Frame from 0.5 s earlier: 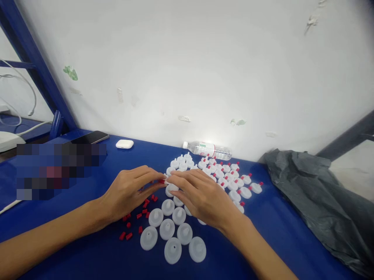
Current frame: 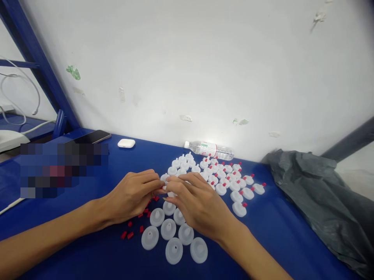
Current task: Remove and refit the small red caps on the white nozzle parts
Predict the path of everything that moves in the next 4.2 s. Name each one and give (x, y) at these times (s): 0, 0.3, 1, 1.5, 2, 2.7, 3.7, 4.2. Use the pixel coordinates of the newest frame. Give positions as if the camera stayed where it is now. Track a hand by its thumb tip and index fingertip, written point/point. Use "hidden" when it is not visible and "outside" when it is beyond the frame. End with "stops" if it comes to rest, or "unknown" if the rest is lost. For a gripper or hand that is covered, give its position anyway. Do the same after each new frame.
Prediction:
white plastic nozzle part: (168, 184) (166, 184) (201, 169) hidden hidden hidden hidden hidden
small red cap: (162, 183) (162, 184) (197, 167) (195, 173) (195, 173) hidden hidden hidden
white plastic nozzle part: hidden hidden hidden hidden hidden (193, 168) (174, 182) (173, 178)
left hand: (157, 187)/(163, 193) (161, 186)/(163, 188) (161, 196)/(156, 201) (158, 192)/(156, 200) (157, 195)/(156, 199) (158, 197)/(162, 198) (162, 184)/(171, 179) (160, 183)/(172, 178)
right hand: (171, 196)/(167, 191) (177, 189)/(165, 180) (198, 169)/(197, 168) (197, 172)/(196, 175) (197, 168)/(197, 167) (194, 172)/(191, 167) (182, 187)/(174, 189) (182, 185)/(174, 187)

